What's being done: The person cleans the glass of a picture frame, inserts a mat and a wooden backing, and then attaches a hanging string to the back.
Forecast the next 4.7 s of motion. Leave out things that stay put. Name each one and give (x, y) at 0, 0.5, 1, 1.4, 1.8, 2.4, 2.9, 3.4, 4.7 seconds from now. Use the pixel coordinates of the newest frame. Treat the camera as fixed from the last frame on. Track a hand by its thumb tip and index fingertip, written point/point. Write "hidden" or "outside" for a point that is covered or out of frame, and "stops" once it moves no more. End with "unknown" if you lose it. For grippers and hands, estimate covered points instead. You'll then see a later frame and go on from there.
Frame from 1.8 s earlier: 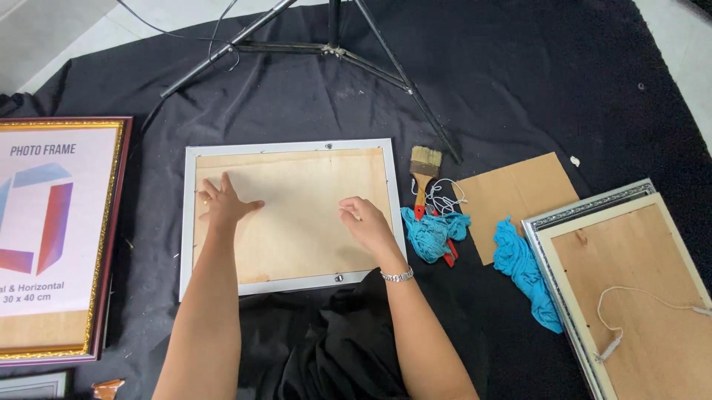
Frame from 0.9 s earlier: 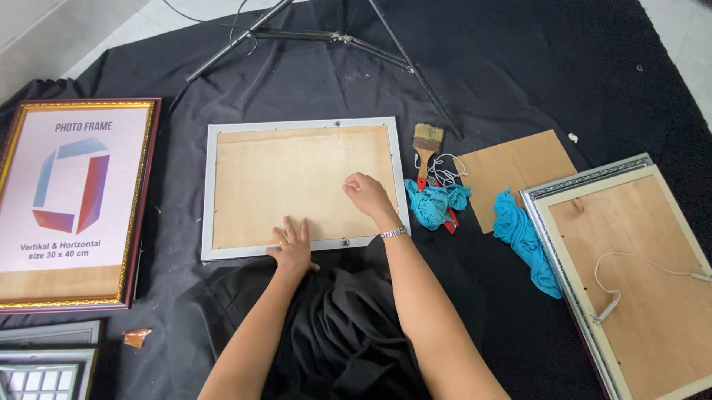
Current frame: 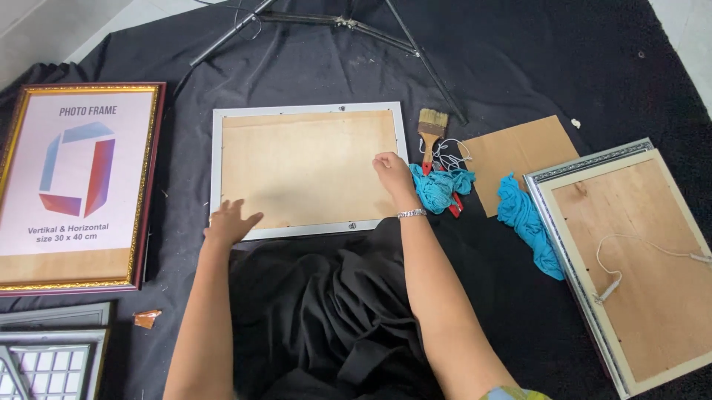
left hand: (263, 214)/(241, 202) (242, 220)/(212, 215) (242, 223)/(212, 223) (256, 205)/(240, 193) (324, 241)/(322, 207) (329, 229)/(324, 215) (331, 229)/(327, 222) (331, 229)/(327, 221) (331, 220)/(319, 198)
right hand: (372, 160)/(375, 157) (410, 184)/(424, 182) (402, 197)/(415, 196) (378, 210)/(385, 210) (369, 229)/(374, 230) (348, 210)/(352, 210) (355, 210)/(356, 209) (357, 210)/(357, 209) (459, 129)/(460, 128)

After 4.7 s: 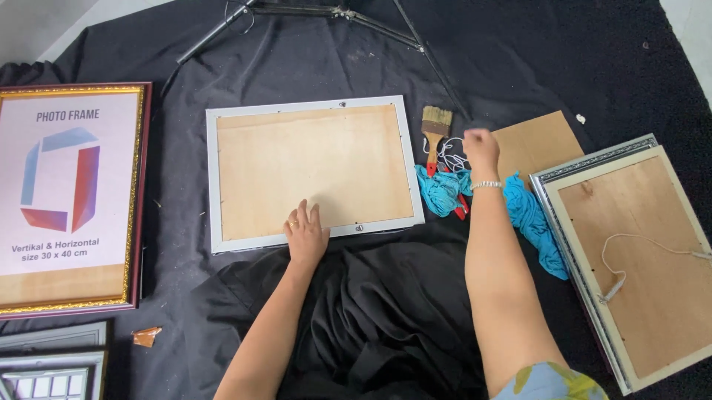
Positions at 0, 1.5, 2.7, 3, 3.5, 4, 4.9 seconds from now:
white hanging string: (452, 154) (485, 116) (382, 199) (384, 174) (385, 158) (390, 174) (338, 197)
left hand: (328, 231)/(315, 208) (329, 224)/(314, 200) (317, 209)/(322, 205) (284, 199)/(291, 203) (176, 211)/(192, 214) (132, 191)/(150, 201) (368, 210)/(364, 206)
right hand: (462, 133)/(463, 131) (524, 102)/(535, 69) (336, 206)/(331, 199) (391, 178)/(386, 175) (462, 148)/(456, 153) (550, 134)/(536, 147) (350, 194)/(345, 187)

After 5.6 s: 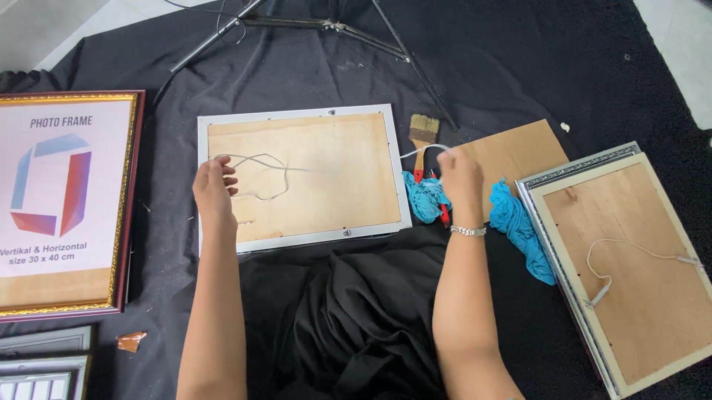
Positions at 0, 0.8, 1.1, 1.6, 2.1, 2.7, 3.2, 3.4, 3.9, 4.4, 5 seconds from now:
white hanging string: (306, 170) (305, 171) (296, 142) (284, 170) (288, 161) (269, 166) (297, 216) (354, 213) (311, 216) (315, 193) (387, 172)
left hand: (215, 162)/(229, 161) (287, 172)/(289, 175) (273, 133)/(269, 131) (259, 176)/(257, 174) (311, 215)/(287, 180) (309, 224)/(292, 190) (304, 219)/(301, 222) (248, 214)/(259, 214) (308, 201)/(306, 191) (307, 196)/(306, 196) (251, 216)/(253, 216)
right hand: (443, 155)/(446, 161) (387, 179)/(383, 189) (379, 159)/(372, 172) (499, 144)/(482, 141) (384, 149)/(380, 147) (321, 199)/(323, 208) (446, 139)/(444, 133) (581, 184)/(582, 194) (327, 189)/(331, 177) (334, 185)/(330, 186) (504, 144)/(503, 143)

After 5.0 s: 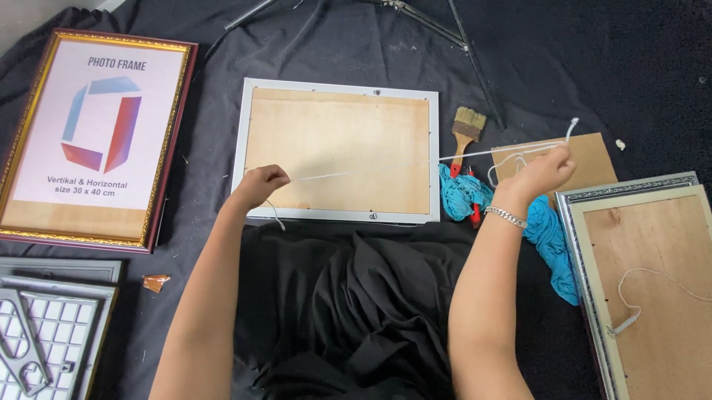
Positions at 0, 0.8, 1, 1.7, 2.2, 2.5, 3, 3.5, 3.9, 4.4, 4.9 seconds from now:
white hanging string: (428, 160) (429, 185) (416, 172) (406, 173) (390, 171) (393, 170) (376, 169) (334, 154) (355, 31) (354, 59) (345, 75)
left hand: (287, 183)/(287, 183) (256, 155)/(264, 162) (252, 162)/(254, 163) (268, 176)/(261, 168) (327, 172)/(328, 163) (363, 175)/(360, 166) (251, 133)/(249, 133) (305, 71)/(312, 68) (327, 115)/(313, 86) (369, 213)/(370, 206) (372, 217)/(374, 215)
right hand: (561, 149)/(559, 148) (562, 151)/(577, 135) (547, 148)/(568, 131) (479, 143)/(485, 124) (432, 144)/(431, 129) (460, 135)/(459, 121) (542, 145)/(558, 130) (428, 152)/(418, 149) (424, 125)/(428, 112) (397, 158)/(391, 149) (460, 123)/(450, 111)

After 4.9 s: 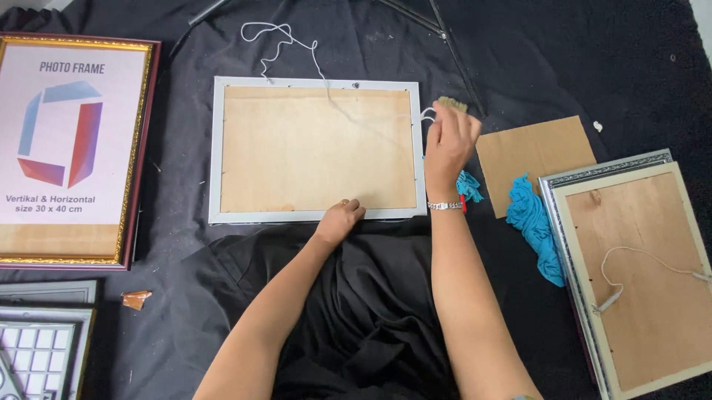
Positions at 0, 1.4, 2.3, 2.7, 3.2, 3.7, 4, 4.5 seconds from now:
white hanging string: (320, 71) (333, 78) stops
right hand: (443, 117)/(432, 105) (378, 203)/(377, 208) (378, 206)/(376, 206) (369, 208)/(370, 207) (369, 211)/(370, 207) (368, 215)/(368, 211) stops

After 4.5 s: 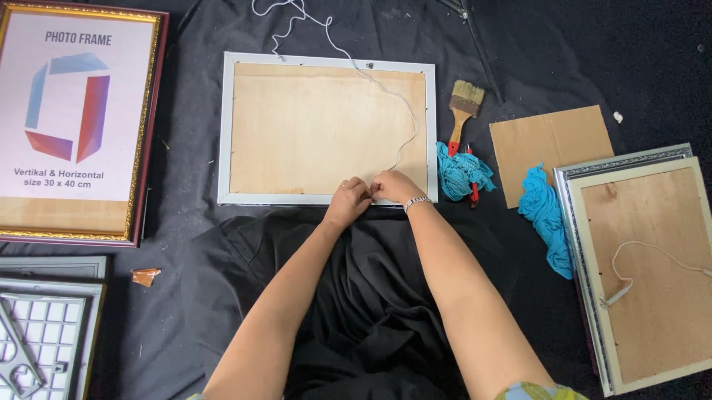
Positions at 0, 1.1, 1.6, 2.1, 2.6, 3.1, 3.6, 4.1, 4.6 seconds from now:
white hanging string: (348, 56) (356, 60) (356, 58) (363, 69) (346, 104) (349, 121) (350, 126) (352, 134) (355, 145)
left hand: (370, 202)/(367, 196) (370, 196)/(365, 194) (369, 192)/(364, 191) (336, 162)/(339, 166) (326, 139)/(329, 139) (367, 169)/(354, 167) (372, 172)/(372, 163) (379, 170)/(382, 174) (380, 174)/(380, 178)
right hand: (371, 199)/(373, 193) (369, 201)/(369, 194) (372, 199)/(372, 195) (390, 187)/(381, 183) (365, 165)/(366, 172) (379, 144)/(377, 150) (382, 130)/(378, 131) (389, 119)/(383, 113) (396, 142)/(407, 141)

